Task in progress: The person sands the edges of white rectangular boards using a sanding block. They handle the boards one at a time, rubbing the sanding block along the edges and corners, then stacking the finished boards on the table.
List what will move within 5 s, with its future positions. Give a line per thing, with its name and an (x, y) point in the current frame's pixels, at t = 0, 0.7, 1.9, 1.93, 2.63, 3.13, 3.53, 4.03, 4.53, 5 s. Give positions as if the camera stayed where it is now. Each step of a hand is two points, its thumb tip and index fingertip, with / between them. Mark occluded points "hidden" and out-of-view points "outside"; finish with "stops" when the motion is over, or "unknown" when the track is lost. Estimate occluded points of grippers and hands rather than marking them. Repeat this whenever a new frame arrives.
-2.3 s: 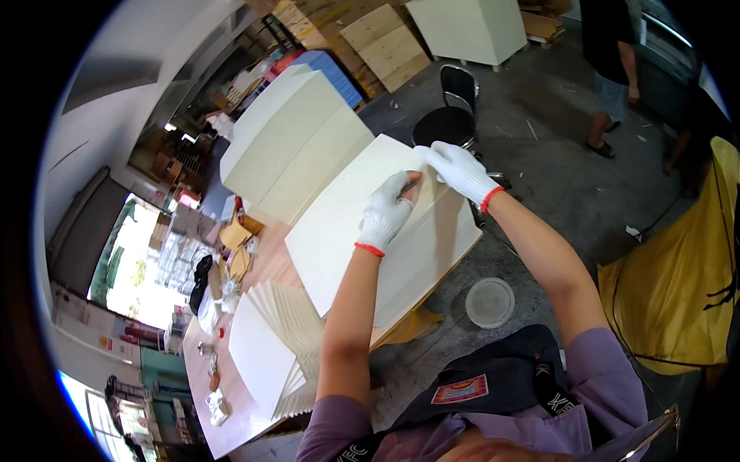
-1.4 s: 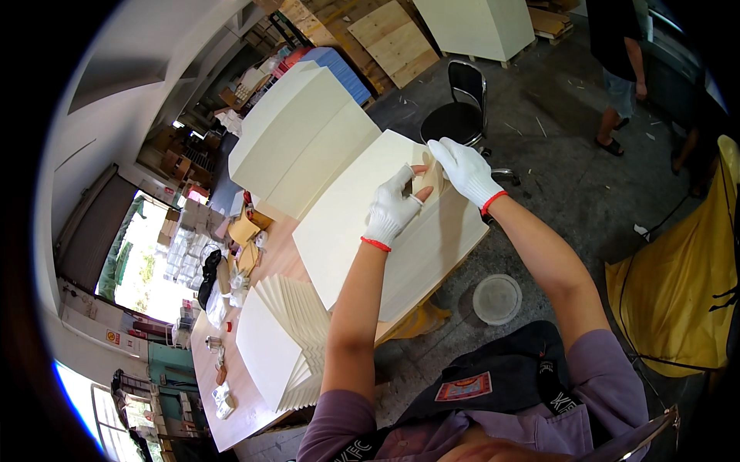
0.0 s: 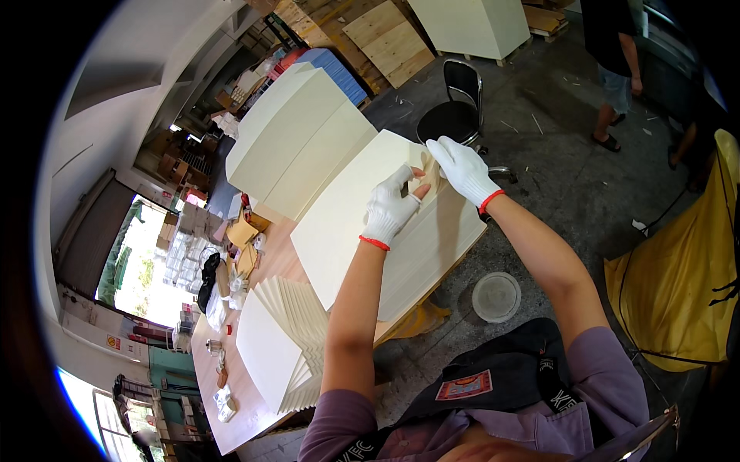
left hand: (424, 187)/(416, 176) (423, 186)/(425, 165) (424, 181)/(424, 165) (425, 181)/(425, 165) (424, 184)/(426, 169) (422, 180)/(425, 165) (430, 187)/(426, 170) (422, 182)/(422, 159) (433, 190)/(425, 168) (419, 180)/(421, 162)
right hand: (432, 144)/(441, 157) (441, 175)/(464, 169) (438, 147)/(445, 160) (438, 147)/(446, 160) (436, 146)/(447, 162) (437, 147)/(448, 163) (437, 147)/(448, 163) (438, 154)/(447, 163) (440, 150)/(449, 164) (443, 162)/(463, 167)

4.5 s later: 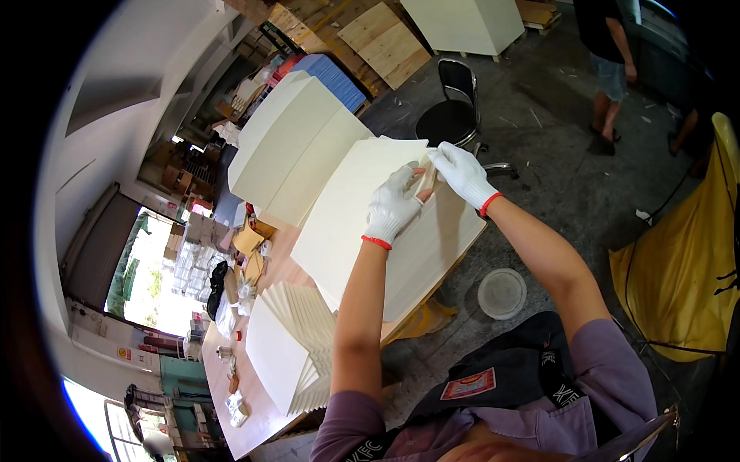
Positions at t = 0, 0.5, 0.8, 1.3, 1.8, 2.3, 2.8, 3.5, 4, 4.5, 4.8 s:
left hand: (426, 192)/(418, 170) (413, 183)/(414, 165) (414, 182)/(422, 172) (422, 189)/(419, 174) (425, 188)/(423, 171) (416, 184)/(419, 168) (425, 190)/(423, 170) (421, 189)/(420, 171) (421, 184)/(419, 169) (417, 181)/(419, 168) (425, 189)/(423, 171)
right hand: (431, 152)/(441, 165) (435, 164)/(456, 167) (427, 162)/(435, 158) (429, 152)/(439, 162) (431, 153)/(441, 163) (430, 153)/(440, 163) (431, 153)/(441, 163) (440, 177)/(454, 171) (430, 153)/(436, 164) stops

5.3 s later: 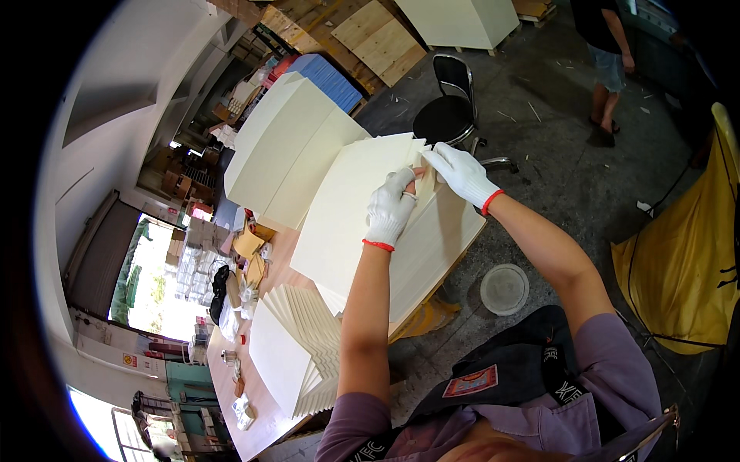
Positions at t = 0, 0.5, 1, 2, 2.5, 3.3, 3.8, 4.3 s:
batch of white sheets: (350, 211) (351, 211) (349, 211) (358, 216) (404, 254) (271, 360) (274, 359) (278, 352)
left hand: (418, 183)/(418, 168) (420, 187)/(419, 170) (425, 192)/(421, 171) (394, 289)/(392, 278) (375, 318)/(384, 301) (288, 389)/(286, 386) (293, 388)/(294, 380) (339, 411)/(338, 408)
right hand: (427, 153)/(437, 163) (428, 152)/(439, 163) (427, 153)/(440, 165) (402, 186)/(398, 184) (489, 191)/(480, 188) (288, 363)/(302, 357) (292, 357)/(305, 358) (441, 334)/(444, 340)

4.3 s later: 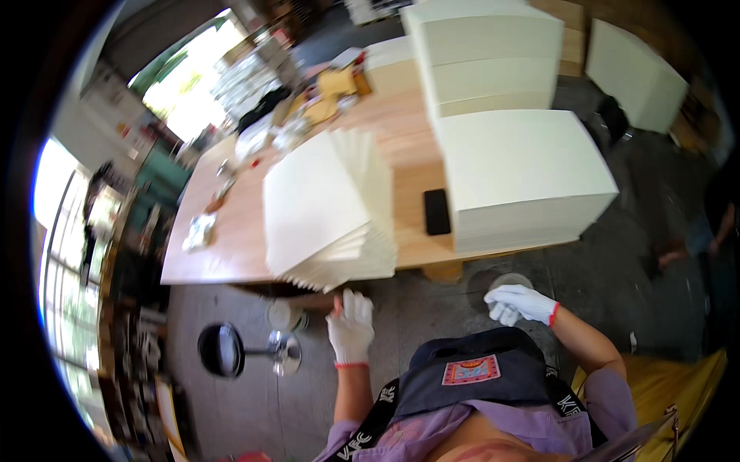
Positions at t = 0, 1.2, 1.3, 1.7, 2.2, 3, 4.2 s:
left hand: (338, 303)/(341, 300) (578, 171)/(585, 168) (576, 170)/(583, 165) (576, 177)/(580, 159) (585, 176)/(590, 164) stops
right hand: (494, 295)/(488, 302) (602, 154)/(602, 171) (606, 153)/(599, 170) (608, 162)/(601, 159) (607, 160)/(603, 163) (607, 159)/(603, 165) (598, 182)/(605, 187)

